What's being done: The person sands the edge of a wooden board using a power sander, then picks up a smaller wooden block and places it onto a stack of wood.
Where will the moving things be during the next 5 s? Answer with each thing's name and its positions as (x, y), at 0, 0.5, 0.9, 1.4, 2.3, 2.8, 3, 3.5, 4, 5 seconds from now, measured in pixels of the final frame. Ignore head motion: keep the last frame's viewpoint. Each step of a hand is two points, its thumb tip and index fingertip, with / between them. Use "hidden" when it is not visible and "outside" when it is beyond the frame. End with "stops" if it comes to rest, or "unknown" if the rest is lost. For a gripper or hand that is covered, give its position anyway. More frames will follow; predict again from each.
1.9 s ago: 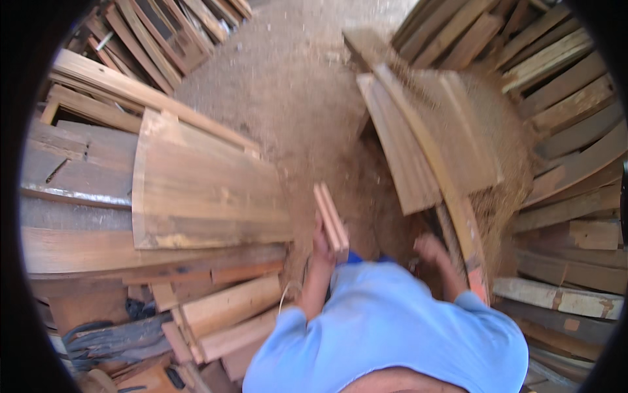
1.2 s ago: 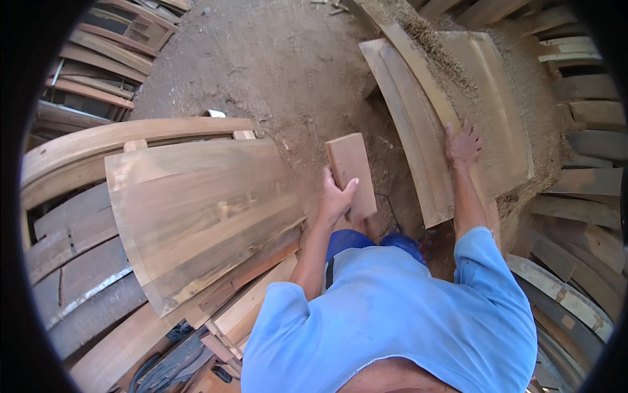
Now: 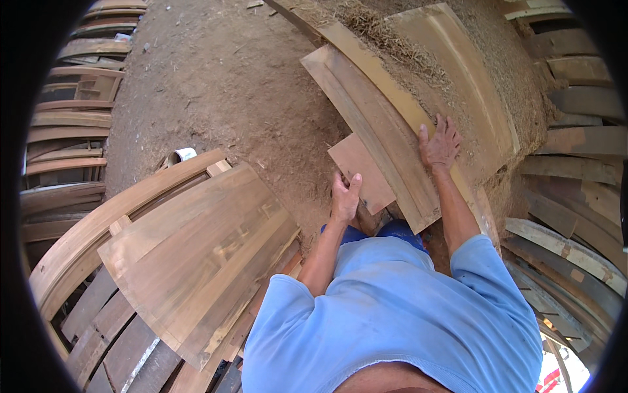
small grooved wooden block: (361, 174) (348, 148) (290, 80) (363, 182) (366, 179) (332, 119) (372, 179) (390, 205) (405, 238) (298, 187)
left hand: (357, 175)/(349, 166) (343, 143)/(334, 137) (286, 70)/(285, 73) (364, 177)/(347, 175) (377, 187)/(359, 179) (342, 123)/(332, 124) (385, 190)/(364, 180) (404, 219)/(389, 209) (411, 249)/(400, 237) (301, 183)/(295, 177)
right hand: (422, 128)/(441, 116) (423, 130)/(441, 118) (422, 132)/(440, 118) (417, 124)/(437, 113) (417, 120)/(437, 108) (423, 123)/(442, 111) (424, 121)/(443, 108) (422, 116)/(441, 103) (423, 116)/(442, 103) (438, 112)/(452, 101)

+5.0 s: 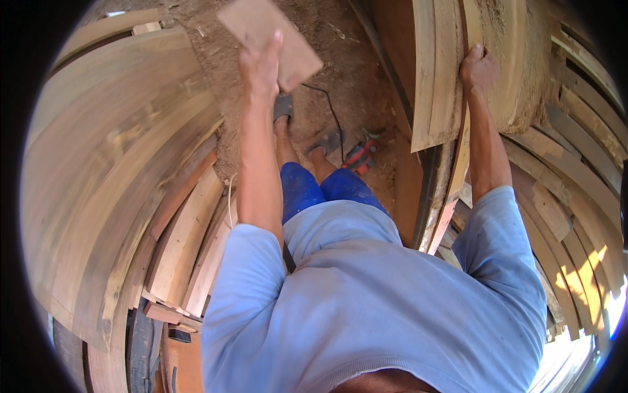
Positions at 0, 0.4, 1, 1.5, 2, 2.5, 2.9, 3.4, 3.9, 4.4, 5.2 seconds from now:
small grooved wooden block: (271, 40) (284, 149) (309, 163) (316, 156) (319, 153) (299, 175) (271, 193) (188, 283) hidden hidden hidden
left hand: (281, 35)/(269, 27) (288, 141)/(282, 135) (314, 162)/(306, 150) (324, 156)/(316, 143) (327, 152)/(316, 137) (304, 176)/(298, 164) (273, 195)/(268, 184) (188, 291)/(185, 281) (159, 261)/(159, 251) (324, 150)/(315, 126) (427, 63)/(422, 24)
right hand: (476, 46)/(487, 47) (469, 40)/(483, 43) (435, 99)/(453, 80) (428, 130)/(442, 112) (439, 128)/(470, 114) (437, 126)/(468, 109) (435, 127)/(448, 103) (442, 116)/(457, 104) (401, 147)/(408, 145) (362, 191)/(361, 191) (345, 179)/(346, 175)

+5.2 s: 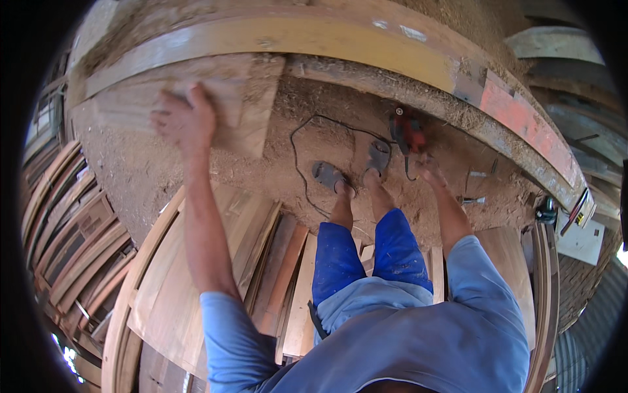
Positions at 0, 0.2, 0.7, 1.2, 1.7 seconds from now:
red electric planer (power sander): (408, 132) (408, 132) (401, 129) (322, 256) (199, 346)
left hand: (195, 84)/(157, 96) (188, 84)/(153, 92) (192, 86)/(154, 94) (360, 223)/(337, 186) (283, 222)/(277, 202)
right hand: (418, 161)/(419, 155) (413, 150)/(414, 143) (408, 138)/(415, 134) (368, 186)/(365, 170) (260, 233)/(286, 231)

